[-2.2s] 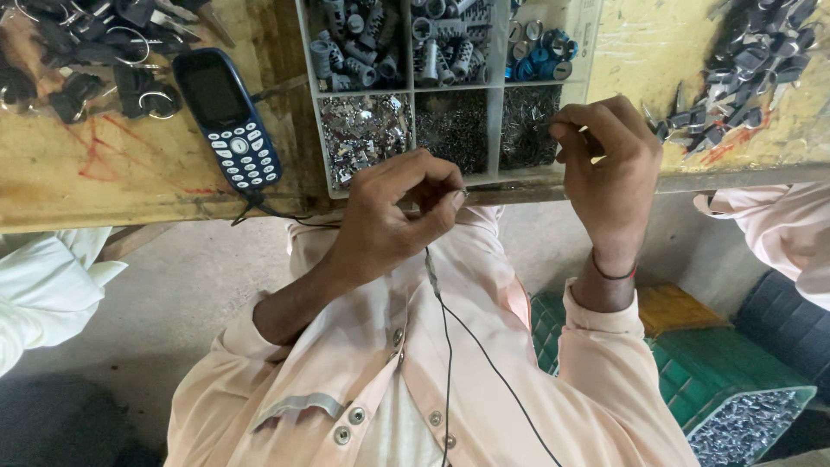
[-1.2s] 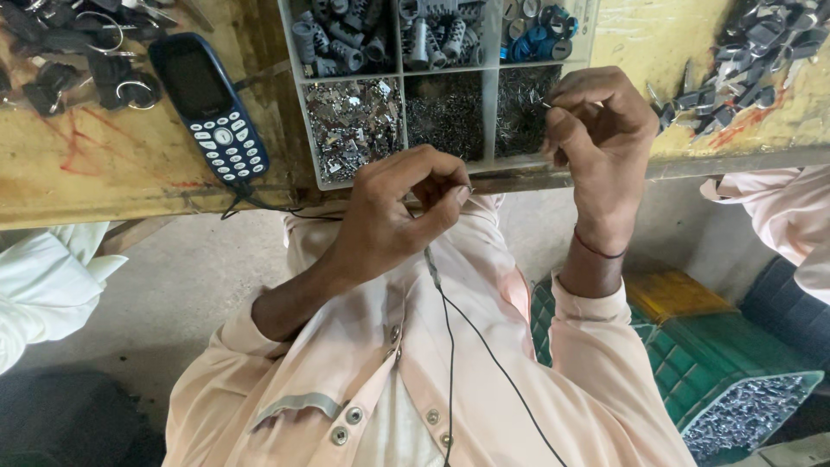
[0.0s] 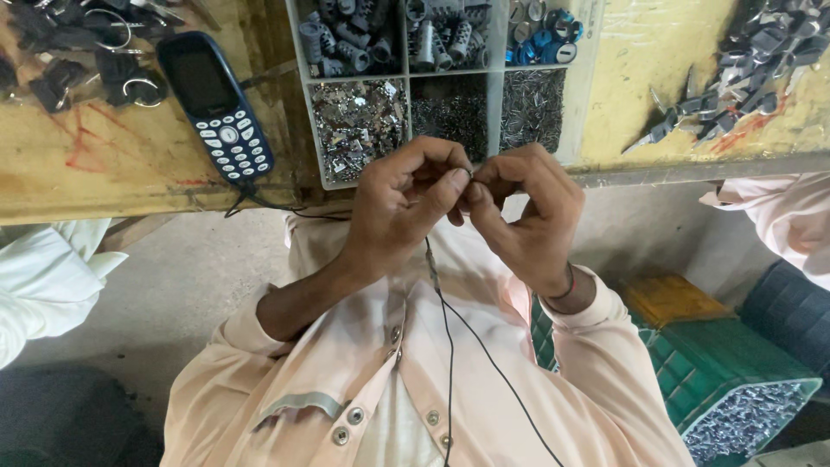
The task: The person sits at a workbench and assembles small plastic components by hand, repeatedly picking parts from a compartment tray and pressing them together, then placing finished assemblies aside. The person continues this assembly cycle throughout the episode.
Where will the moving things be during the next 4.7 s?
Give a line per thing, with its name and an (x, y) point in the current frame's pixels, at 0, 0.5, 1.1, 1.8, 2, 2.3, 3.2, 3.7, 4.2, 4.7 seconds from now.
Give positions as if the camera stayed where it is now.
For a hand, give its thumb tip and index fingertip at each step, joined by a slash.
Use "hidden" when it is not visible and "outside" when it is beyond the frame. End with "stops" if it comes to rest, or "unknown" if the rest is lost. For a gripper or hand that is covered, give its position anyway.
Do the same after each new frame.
pair of black-headed keys on a ring: (659, 130) (659, 130) (659, 130) (659, 130) (659, 130) (659, 130) (659, 130) (659, 130) (676, 132) (700, 157)
grey slotted lock cylinder: hidden hidden hidden (486, 171) (475, 174) (461, 164) (473, 178) (442, 212) (457, 185) (455, 188)
blue lock cap: hidden hidden hidden hidden hidden hidden (487, 177) (449, 216) (470, 188) (470, 190)
left hand: (457, 179)/(465, 170) (461, 190)/(461, 176) (443, 188)/(447, 184) (461, 177)/(452, 176) (456, 182)/(442, 181) (448, 165)/(439, 160) (458, 202)/(460, 190) (455, 224)/(469, 195) (444, 187)/(475, 170) (453, 196)/(475, 172)
right hand: (472, 183)/(486, 176) (482, 185)/(498, 178) (474, 22)/(476, 1) (500, 162)/(489, 149) (490, 156)/(481, 149) (488, 164)/(477, 151) (502, 180)/(489, 167) (481, 218)/(489, 173) (698, 124)/(684, 122) (764, 123)/(728, 111)

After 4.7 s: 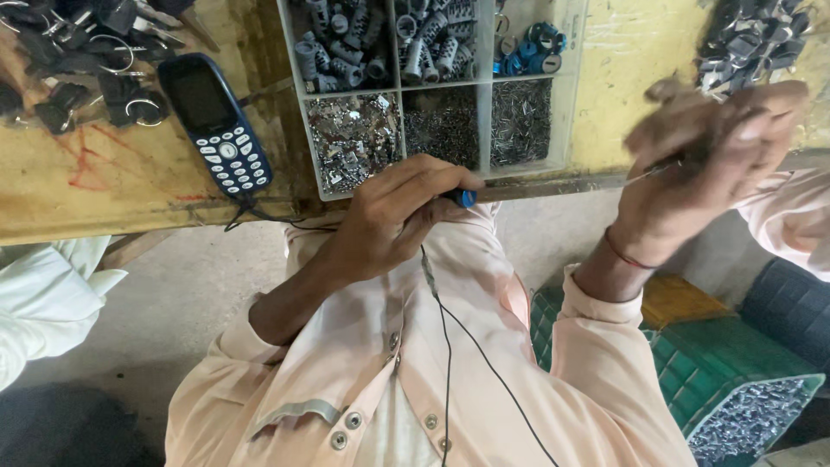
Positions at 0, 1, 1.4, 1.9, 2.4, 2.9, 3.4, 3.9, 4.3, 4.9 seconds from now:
pair of black-headed keys on a ring: (685, 158) (515, 191) (494, 196) (512, 224) (574, 163) (618, 103) stops
grey slotted lock cylinder: (450, 196) (446, 196) hidden hidden hidden (604, 57) stops
blue lock cap: (466, 197) (460, 198) (456, 194) (496, 162) (545, 123) (609, 73) stops
left hand: (448, 204)/(469, 180) (449, 206)/(458, 178) (450, 205)/(452, 176) (437, 232)/(466, 203) (464, 215)/(427, 139) (363, 175)/(361, 167) (370, 170)/(369, 157) (382, 161)/(371, 151) (408, 182)/(396, 164) (446, 185)/(449, 168)
right hand: (744, 124)/(710, 114) (516, 170)/(510, 146) (497, 191)/(486, 148) (493, 231)/(477, 176) (580, 161)/(609, 103) (438, 161)/(443, 148) (448, 149)/(455, 138) (476, 148)/(482, 145) (472, 170)/(468, 169) (472, 185)/(457, 185)

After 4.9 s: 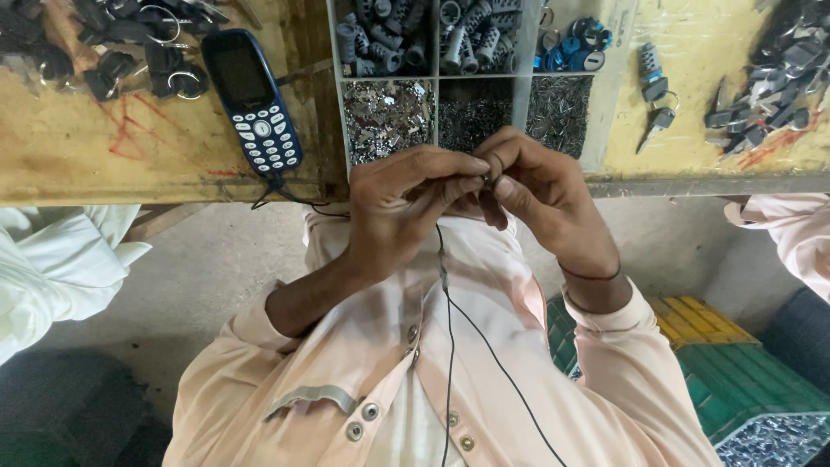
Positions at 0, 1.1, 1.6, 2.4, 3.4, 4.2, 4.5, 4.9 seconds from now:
left hand: (472, 180)/(477, 163) (473, 184)/(481, 161) (468, 179)/(477, 166) (469, 203)/(467, 188) (481, 177)/(489, 172) (477, 192)/(476, 175) (474, 199)/(477, 182) (464, 192)/(467, 188)
right hand: (499, 182)/(483, 182) (500, 176)/(499, 173) (491, 179)/(492, 173) (495, 194)/(506, 170) (498, 195)/(508, 184) (496, 192)/(515, 180) (486, 201)/(500, 188) (491, 78)/(499, 54)

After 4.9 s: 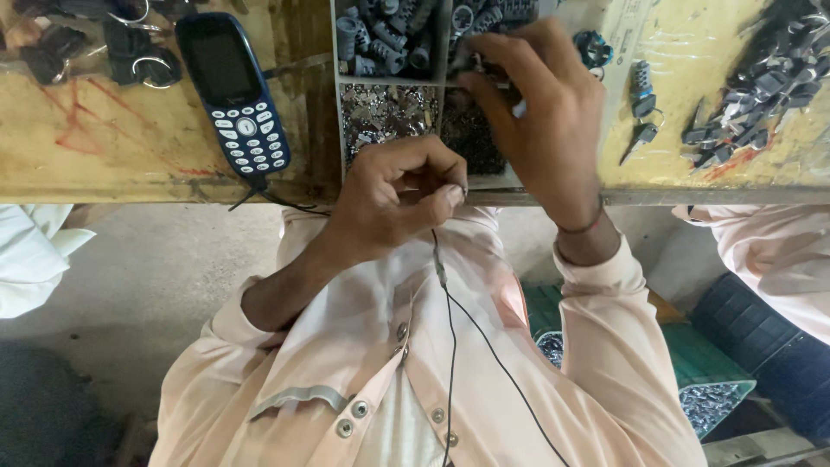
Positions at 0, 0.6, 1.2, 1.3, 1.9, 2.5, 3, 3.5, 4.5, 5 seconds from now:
pair of black-headed keys on a ring: (643, 123) (643, 123) (643, 123) (643, 123) (643, 123) (643, 123) (643, 123) (643, 123) (525, 174) (498, 174)
grey slotted lock cylinder: (642, 74) (642, 74) (642, 74) (642, 74) (642, 74) (642, 74) (642, 74) (642, 74) (510, 135) hidden
blue lock cap: (642, 92) (642, 92) (642, 92) (642, 92) (642, 92) (642, 92) (642, 92) (642, 92) (517, 149) hidden
grey slotted lock cylinder: (472, 65) (481, 176) (462, 176) (461, 169) (472, 184) (480, 192) (475, 191) (471, 191) hidden hidden
blue lock cap: hidden hidden hidden hidden (567, 43) (490, 191) (472, 185) (486, 197) stops
left hand: (453, 194)/(454, 189) (461, 190)/(458, 184) (458, 179)/(444, 178) (458, 177)/(452, 164) (471, 196)/(469, 184) (470, 205)/(463, 198) (458, 204)/(458, 190) (474, 196)/(491, 175) (469, 203)/(483, 174) (483, 215)/(481, 178)
right hand: (485, 78)/(495, 55) (491, 176)/(480, 151) (493, 196)/(474, 165) (489, 177)/(477, 148) (576, 37)/(573, 39) (506, 188)/(494, 172) (485, 181)/(501, 170) (598, 159)/(620, 138) (508, 199)/(551, 189) (471, 233)/(503, 165)

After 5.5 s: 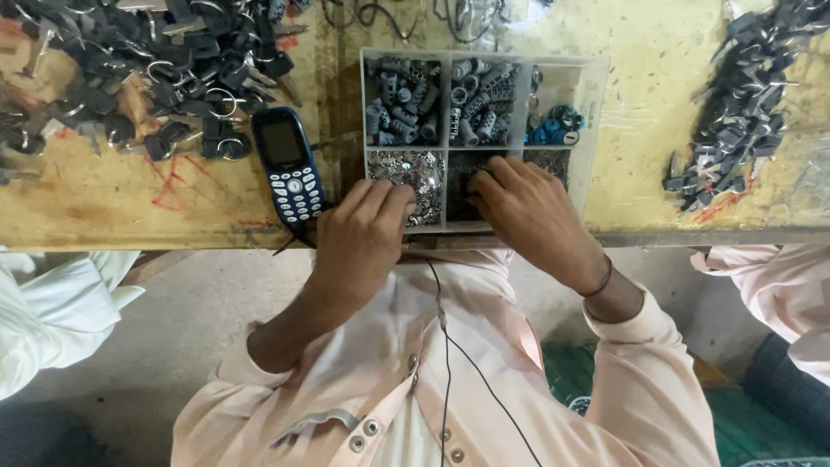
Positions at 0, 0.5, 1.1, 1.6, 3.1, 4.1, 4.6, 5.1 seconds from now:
left hand: (410, 204)/(407, 197) (411, 213)/(400, 207) (457, 225)/(458, 213) (459, 232)/(473, 213) (465, 232)/(468, 230) (469, 241)/(464, 228) (469, 256)/(473, 245) (465, 256)/(469, 245)
right hand: (472, 207)/(480, 191) (471, 208)/(479, 197) (494, 219)/(489, 221) (489, 229)/(487, 225) (477, 239)/(487, 230) (481, 238)/(493, 229) (475, 257)/(483, 240) (478, 260)/(486, 241)

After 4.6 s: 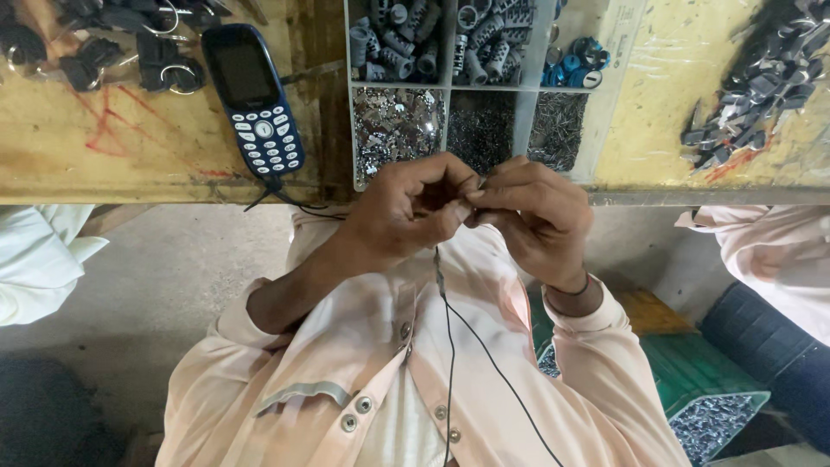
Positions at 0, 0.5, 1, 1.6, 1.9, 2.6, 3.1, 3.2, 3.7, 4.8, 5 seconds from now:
grey slotted lock cylinder: hidden hidden (491, 44) (475, 175) (477, 180) (470, 188) (487, 179) (483, 183) (478, 190) hidden hidden
blue lock cap: hidden hidden hidden hidden hidden hidden (513, 175) (510, 171) (489, 187) (464, 205) (466, 203)
pair of black-headed keys on a ring: hidden hidden hidden hidden hidden hidden hidden hidden hidden (491, 215) (513, 201)
left hand: (464, 213)/(469, 200) (460, 214)/(465, 201) (454, 181)/(458, 177) (465, 182)/(451, 185) (469, 188)/(452, 185) (461, 202)/(467, 187) (464, 206)/(479, 185) (463, 210)/(480, 187) (467, 205)/(462, 201) (459, 208)/(473, 183) (453, 207)/(467, 178)
right hand: (470, 214)/(481, 195) (473, 217)/(484, 197) (483, 70)/(500, 36) (497, 173)/(481, 155) (502, 177)/(482, 163) (554, 40)/(555, 24) (535, 170)/(539, 163) (524, 183)/(524, 170) (504, 190)/(511, 178) (480, 211)/(490, 192) (501, 197)/(517, 169)

